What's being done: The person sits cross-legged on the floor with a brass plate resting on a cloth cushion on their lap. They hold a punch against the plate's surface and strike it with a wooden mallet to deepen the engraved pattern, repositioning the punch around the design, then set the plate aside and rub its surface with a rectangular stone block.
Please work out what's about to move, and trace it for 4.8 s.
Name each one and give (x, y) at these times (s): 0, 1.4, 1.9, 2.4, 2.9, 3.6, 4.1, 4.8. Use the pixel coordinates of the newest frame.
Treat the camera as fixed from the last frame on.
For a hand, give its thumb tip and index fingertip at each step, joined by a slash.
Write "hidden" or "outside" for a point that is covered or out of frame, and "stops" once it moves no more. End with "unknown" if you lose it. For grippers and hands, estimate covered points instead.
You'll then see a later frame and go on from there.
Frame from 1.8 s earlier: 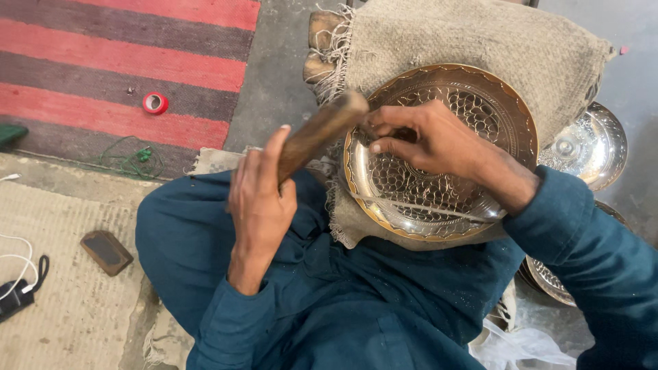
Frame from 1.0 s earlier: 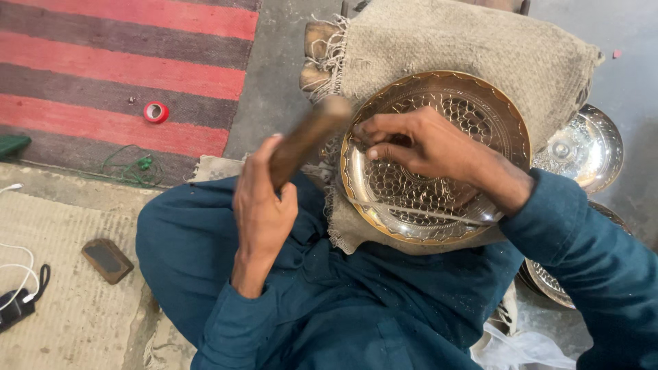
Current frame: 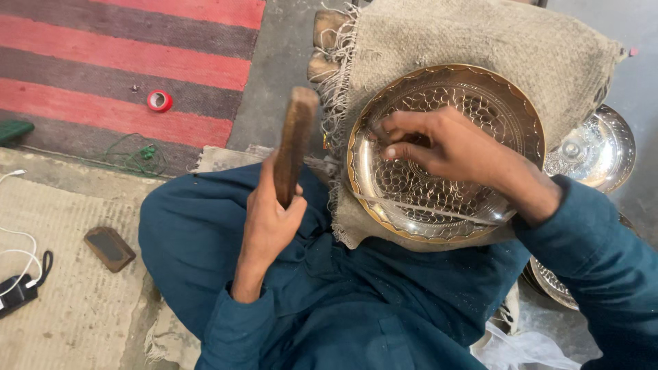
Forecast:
wooden mallet stick: (290, 156) (300, 152) (300, 144) (309, 149) (293, 141) (306, 151) (292, 159) (301, 316)
small metal punch: (379, 135) (378, 133) (377, 132) (376, 135) (374, 132) (372, 135) (382, 131) (481, 223)
left hand: (299, 194)/(283, 148) (298, 189)/(287, 135) (293, 180)/(292, 126) (290, 178)/(291, 130) (294, 176)/(289, 125) (289, 178)/(289, 129) (282, 192)/(278, 145) (300, 226)/(301, 212)
right hand: (390, 155)/(382, 140) (389, 156)/(380, 135) (387, 153)/(378, 135) (387, 153)/(382, 142) (386, 154)/(376, 137) (382, 154)/(372, 142) (392, 153)/(378, 140) (482, 236)/(481, 226)

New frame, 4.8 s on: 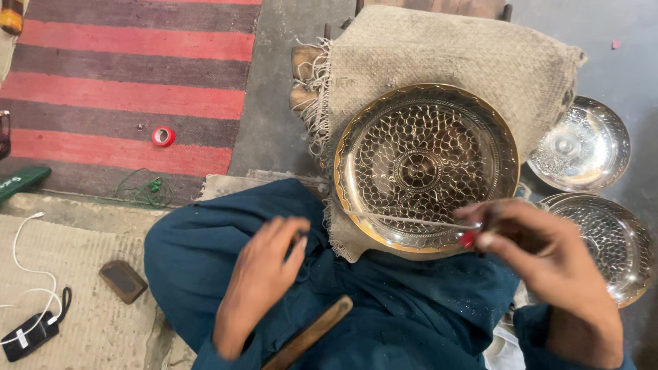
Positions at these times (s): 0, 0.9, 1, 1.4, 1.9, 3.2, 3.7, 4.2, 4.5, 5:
wooden mallet stick: (303, 339) (303, 339) (303, 339) (303, 339) (303, 339) (305, 342) (278, 292) (292, 228) (295, 209) (305, 199)
small metal punch: (479, 227) (464, 250) (463, 249) (470, 246) (476, 242) (397, 132) (347, 139) (349, 140) stops
left hand: (302, 244)/(302, 231) (344, 205)/(332, 198) (336, 187)/(323, 184) (333, 156)/(333, 150) (339, 170)/(334, 154) (301, 361)/(292, 328) (288, 310)/(284, 287) (311, 258)/(290, 223) (307, 243)/(288, 208) (307, 234)/(290, 193)
right hand: (481, 241)/(479, 230) (459, 269)/(459, 245) (460, 270)/(459, 245) (470, 264)/(465, 239) (476, 262)/(471, 240) (403, 153)/(393, 130) (357, 157)/(339, 136) (359, 159)/(342, 140) stops

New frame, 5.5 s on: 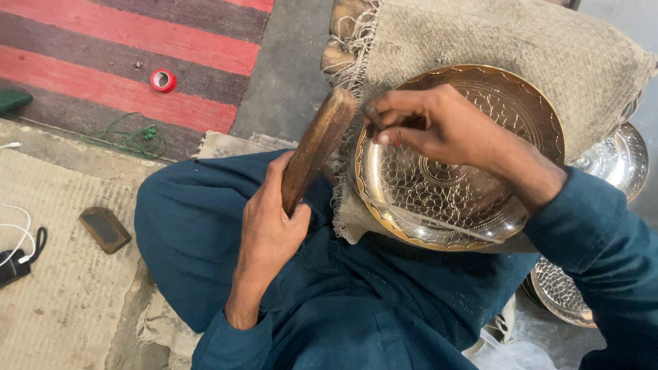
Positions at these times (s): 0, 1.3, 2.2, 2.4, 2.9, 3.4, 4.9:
wooden mallet stick: (308, 159) (292, 151) (294, 131) (300, 142) (293, 121) (301, 136) (304, 139)
small metal punch: (375, 121) (367, 131) (378, 119) (379, 121) (375, 116) stops
left hand: (302, 202)/(290, 150) (290, 183)/(271, 130) (290, 176)/(273, 112) (286, 169)/(283, 106) (283, 166)/(285, 109) (284, 162)/(282, 109) (285, 170)/(279, 117)
right hand: (383, 142)/(367, 116) (376, 150)/(359, 130) (385, 138)/(376, 112) (384, 136)/(377, 117) (387, 134)/(377, 115) (384, 137)/(375, 121) (379, 140)/(365, 120)

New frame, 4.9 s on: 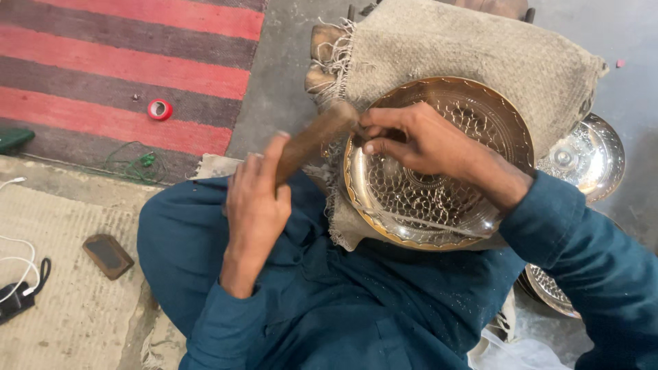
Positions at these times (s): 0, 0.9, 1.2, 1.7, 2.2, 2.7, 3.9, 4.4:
wooden mallet stick: (295, 154) (306, 159) (279, 151) (298, 144) (295, 133) (299, 145) (302, 148) (301, 158)
small metal punch: (361, 133) (372, 142) (369, 143) (378, 131) (375, 131) (374, 130) (370, 132) (386, 134)
left hand: (280, 186)/(272, 136) (293, 188)/(288, 133) (290, 186)/(283, 132) (292, 183)/(283, 128) (287, 176)/(285, 118) (285, 173)/(283, 121) (282, 178)/(287, 127) (297, 194)/(287, 146)
right hand: (367, 151)/(353, 133) (381, 156)/(372, 141) (378, 159)/(363, 145) (384, 149)/(380, 132) (382, 147)/(377, 127) (383, 149)/(376, 130) (379, 150)/(369, 133) (391, 155)/(384, 133)

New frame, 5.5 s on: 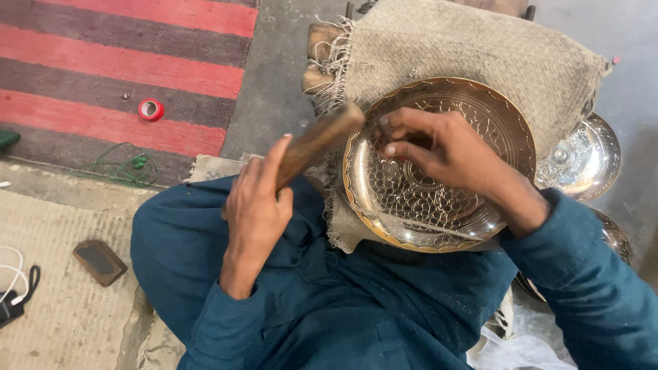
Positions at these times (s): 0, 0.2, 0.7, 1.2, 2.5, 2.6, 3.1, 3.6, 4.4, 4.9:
wooden mallet stick: (298, 157) (301, 151) (300, 135) (307, 144) (304, 154) (294, 153) (370, 80) (333, 112) (322, 162) (296, 158)
small metal punch: (386, 131) (384, 132) (382, 132) (380, 133) (379, 135) (381, 133) (533, 171) (463, 238) (456, 167) (377, 132)
left hand: (286, 189)/(285, 135) (293, 189)/(284, 133) (290, 180)/(291, 120) (290, 178)/(284, 123) (287, 178)/(284, 126) (285, 181)/(280, 133) (370, 118)/(351, 84) (344, 142)/(324, 113) (344, 182)/(337, 161) (325, 187)/(307, 170)
right hand: (389, 153)/(379, 140) (390, 153)/(385, 133) (390, 154)/(384, 133) (387, 154)/(381, 137) (387, 155)/(375, 134) (390, 151)/(376, 129) (516, 185)/(516, 171) (463, 256)/(458, 227) (457, 189)/(455, 181) (386, 153)/(372, 131)

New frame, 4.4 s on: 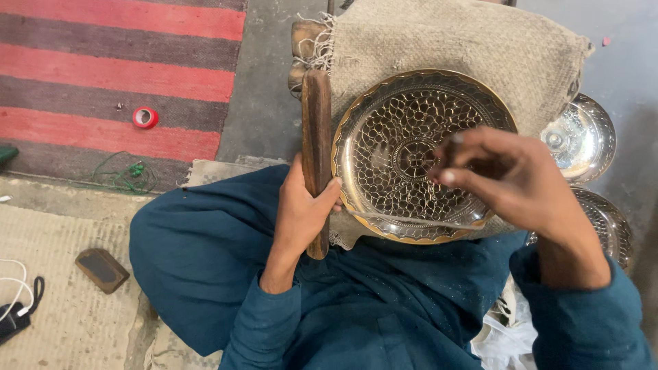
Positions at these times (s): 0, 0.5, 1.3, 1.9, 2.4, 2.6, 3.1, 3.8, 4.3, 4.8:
wooden mallet stick: (317, 159) (291, 157) (290, 167) (289, 165) (283, 154) (281, 146) (280, 148) (284, 153) (261, 140) (288, 156)
small metal punch: (448, 156) (369, 126) (351, 130) (348, 139) (354, 127) (355, 127) (353, 127) (353, 130) (351, 126) (354, 131)
left hand: (339, 178)/(331, 158) (320, 184)/(302, 169) (297, 209)/(275, 160) (283, 204)/(269, 150) (288, 197)/(267, 140) (282, 190)/(260, 130) (277, 183)/(263, 128) (275, 183)/(263, 129) (276, 182)/(255, 133) (279, 186)/(265, 131)
right hand: (450, 178)/(448, 171) (378, 147)/(363, 126) (360, 152)/(346, 131) (360, 154)/(344, 142) (365, 145)/(354, 127) (366, 144)/(355, 127) (364, 146)/(356, 130) (362, 148)/(349, 130) stops

